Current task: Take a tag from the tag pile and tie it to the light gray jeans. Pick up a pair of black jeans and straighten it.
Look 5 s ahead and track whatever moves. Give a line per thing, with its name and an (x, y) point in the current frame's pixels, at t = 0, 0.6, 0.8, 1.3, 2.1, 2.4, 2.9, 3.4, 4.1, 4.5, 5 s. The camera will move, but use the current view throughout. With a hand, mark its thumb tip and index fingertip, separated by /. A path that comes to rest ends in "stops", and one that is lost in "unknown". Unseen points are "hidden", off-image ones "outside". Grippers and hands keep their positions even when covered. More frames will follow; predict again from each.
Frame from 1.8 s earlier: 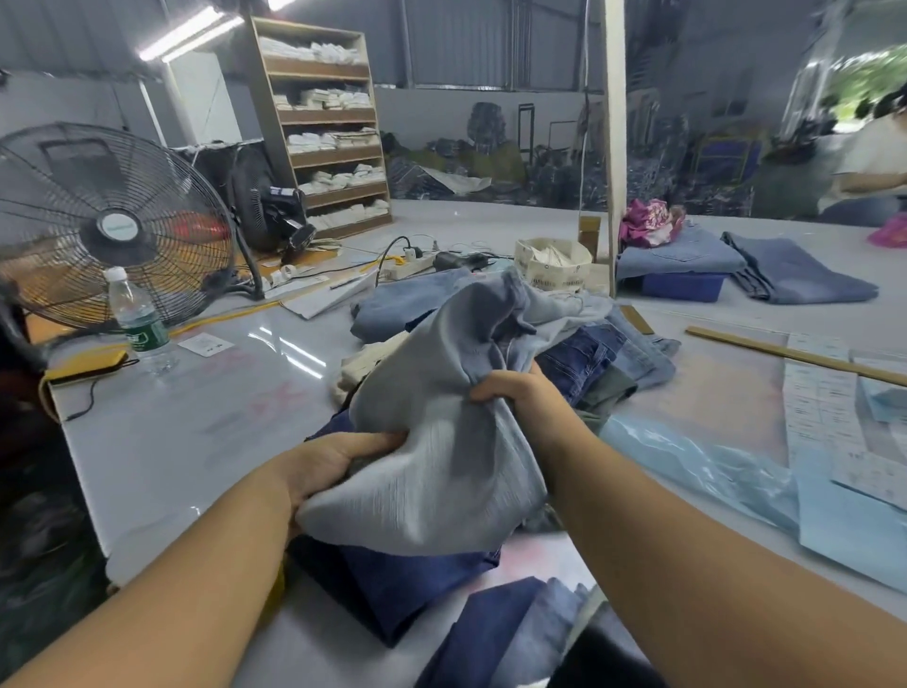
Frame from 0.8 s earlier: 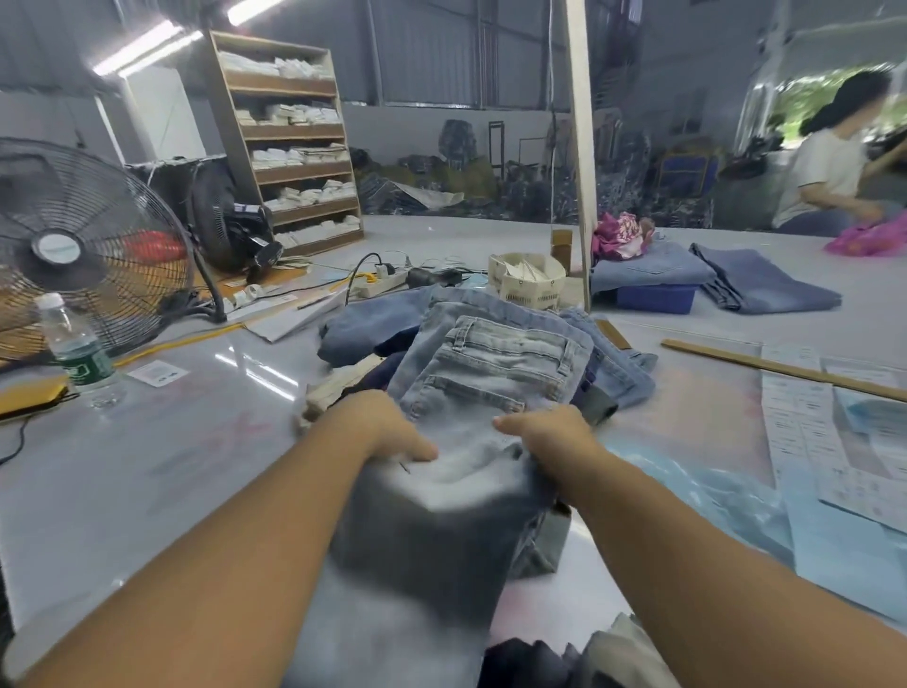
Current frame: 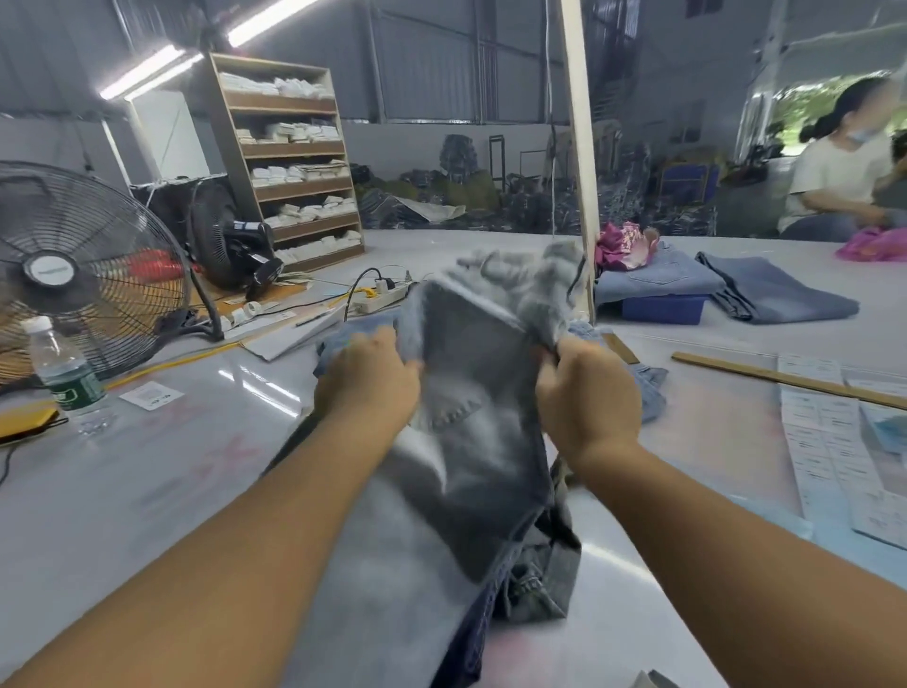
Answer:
light gray-blue jeans: (439, 468) (430, 474) (414, 482) hidden hidden hidden hidden hidden hidden hidden hidden
left hand: (412, 356)/(386, 343) (474, 423)/(445, 377) (472, 452)/(439, 401) (616, 600)/(551, 558) unknown
right hand: (551, 345)/(558, 366) (485, 444)/(505, 399) (479, 467)/(490, 421) outside/(690, 684) unknown

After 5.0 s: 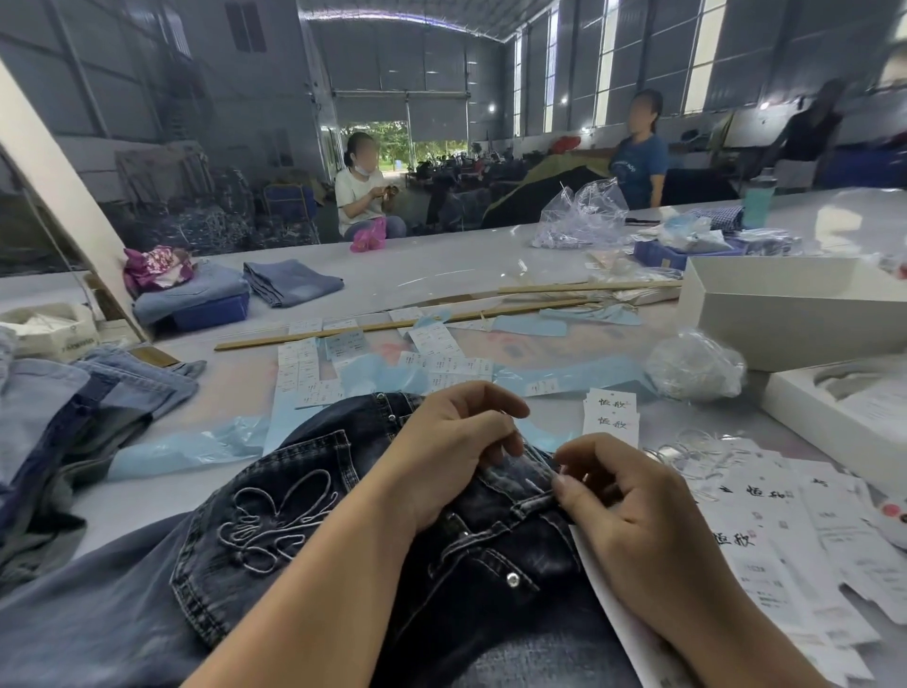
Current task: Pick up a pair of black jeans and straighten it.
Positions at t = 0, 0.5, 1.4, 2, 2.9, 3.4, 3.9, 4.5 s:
black jeans with butterfly pocket: (291, 582) (296, 581) (329, 499) stops
white hang tag with string: (624, 624) (664, 640) (771, 622) (804, 562) (798, 546) (780, 582) (809, 597) (758, 601)
left hand: (511, 427)/(531, 419) (535, 449)/(552, 445) (744, 507)/(738, 527) (709, 498)/(701, 504) (738, 511)/(733, 512) (715, 502)/(711, 503) (674, 445)/(686, 441) (737, 536)/(706, 510)
right hand: (553, 479)/(551, 483) (602, 491)/(630, 523) (749, 420)/(745, 449) (777, 367)/(774, 389) (725, 413)/(729, 430) (714, 426)/(719, 444) (715, 442)/(706, 434) (746, 531)/(772, 529)

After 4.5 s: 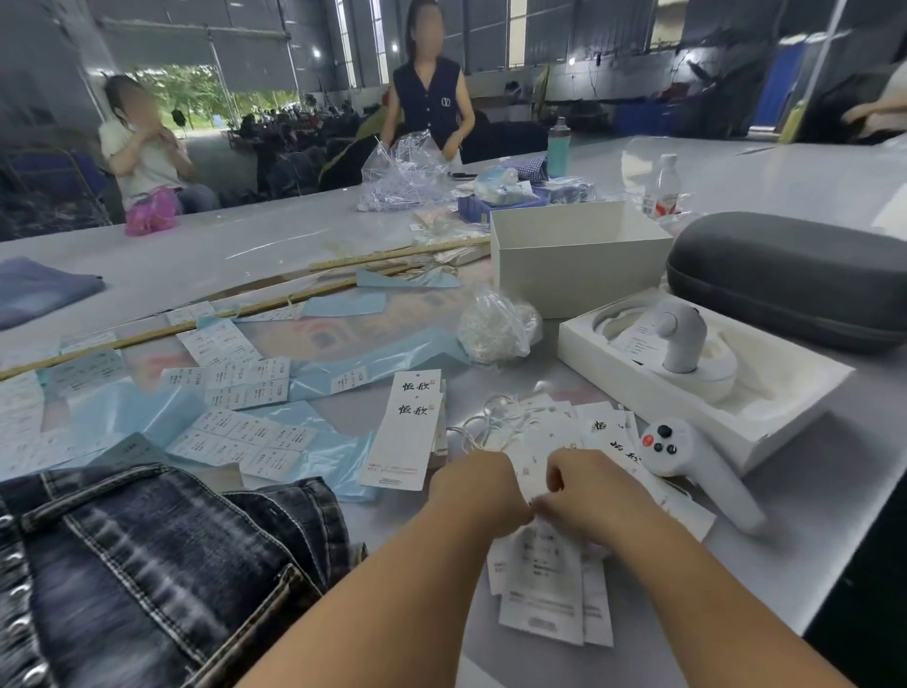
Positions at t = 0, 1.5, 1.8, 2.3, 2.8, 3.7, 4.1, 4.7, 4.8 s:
black jeans with butterfly pocket: (142, 582) outside outside outside outside outside outside outside outside
left hand: (528, 506)/(504, 483) (58, 486)/(62, 477) (135, 459)/(121, 427) outside/(83, 523) outside (84, 505)/(95, 485) outside outside outside
right hand: (535, 498)/(555, 491) (223, 581)/(288, 569) (197, 552)/(220, 531) (248, 554)/(300, 550) (200, 470)/(205, 452) (89, 381)/(128, 481) (84, 541)/(67, 415) outside outside

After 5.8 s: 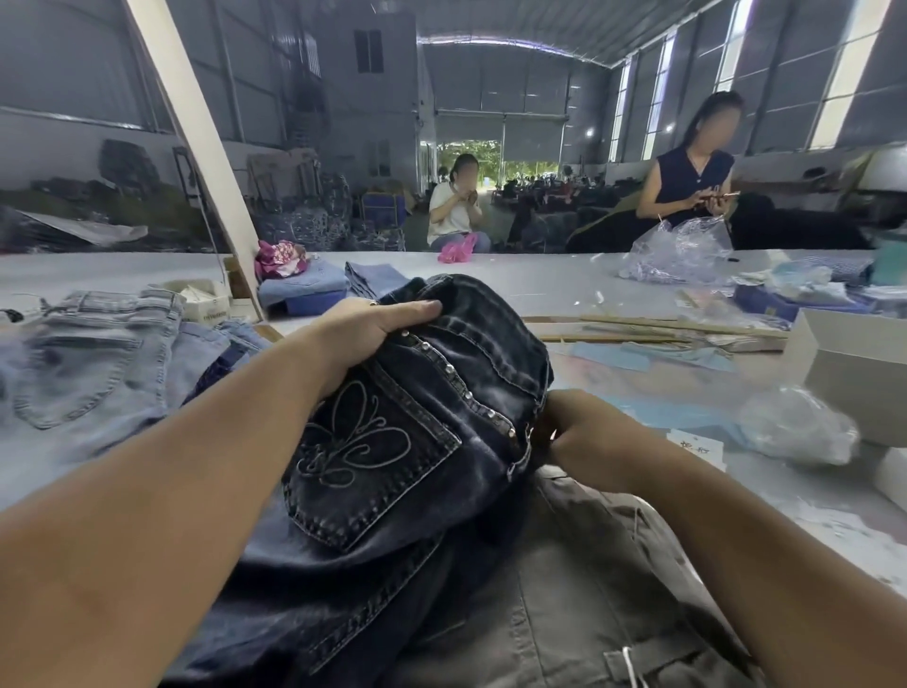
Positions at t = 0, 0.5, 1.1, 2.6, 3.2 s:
black jeans with butterfly pocket: (376, 518) (391, 539) (416, 523) (460, 555) (466, 555)
left hand: (450, 305)/(435, 338) (426, 391)/(432, 412) (472, 330)/(474, 332) (608, 437)/(586, 385) (474, 333)/(471, 338)
right hand: (544, 453)/(516, 438) (528, 370)/(517, 314) (498, 446)/(476, 435) (616, 423)/(600, 358) (678, 396)/(636, 337)

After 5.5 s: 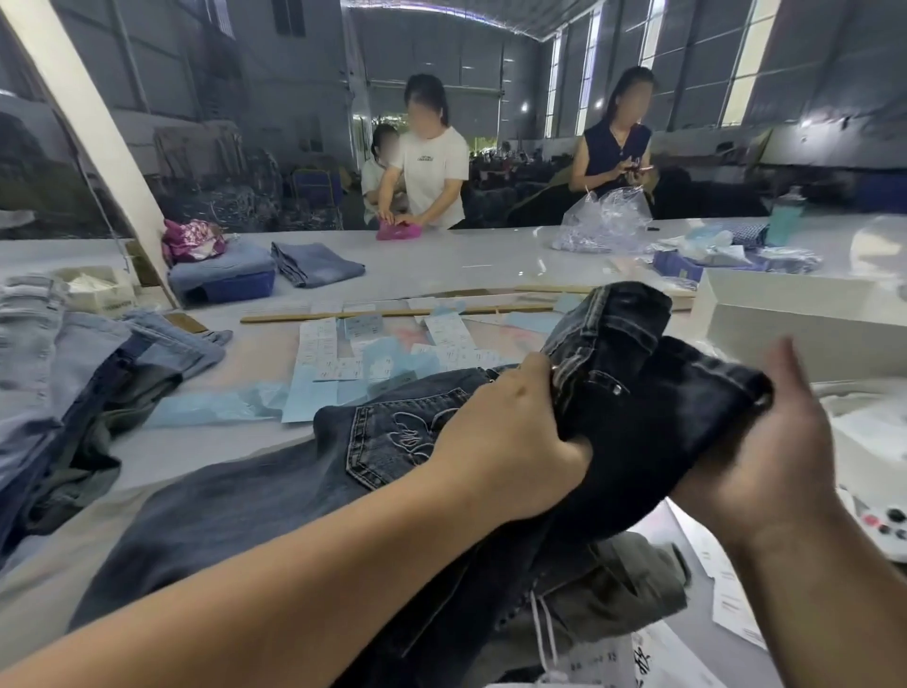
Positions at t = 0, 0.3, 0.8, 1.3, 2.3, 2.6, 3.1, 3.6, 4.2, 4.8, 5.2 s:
black jeans with butterfly pocket: (418, 489) (393, 499) (429, 473) (404, 334) (54, 436) outside outside outside outside outside outside
left hand: (585, 428)/(561, 386) (618, 496)/(612, 461) (480, 342)/(447, 364) (427, 296)/(449, 318) outside/(18, 309) outside outside outside outside outside outside
right hand: (745, 320)/(637, 324) (532, 396)/(560, 375) (566, 376)/(573, 335) (507, 305)/(498, 268) (117, 242)/(107, 240) outside outside/(38, 306) outside outside outside/(57, 402) outside/(56, 390)

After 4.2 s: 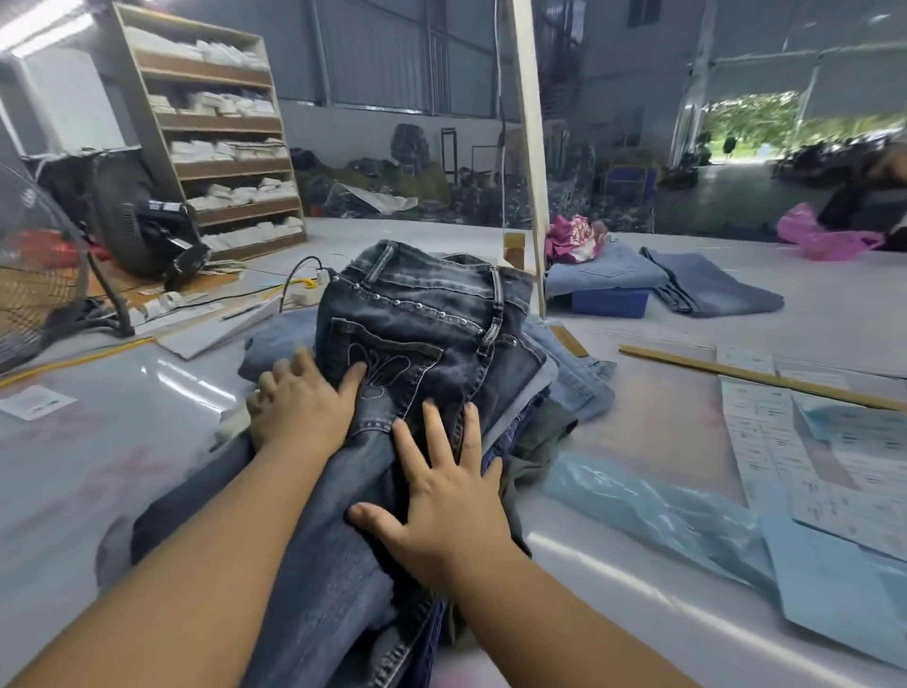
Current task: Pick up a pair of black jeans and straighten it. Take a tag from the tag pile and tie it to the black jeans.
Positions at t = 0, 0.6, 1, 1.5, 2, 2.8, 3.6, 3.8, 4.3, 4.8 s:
black jeans with butterfly pocket: (368, 468) (348, 473) (355, 456) (335, 473) hidden hidden hidden hidden hidden hidden
left hand: (355, 362)/(293, 354) (443, 464)/(391, 393) (437, 446)/(416, 377) (435, 521)/(392, 453) unknown
right hand: (350, 506)/(398, 413) (418, 485)/(485, 443) (412, 471)/(487, 427) (530, 635)/(554, 600) unknown

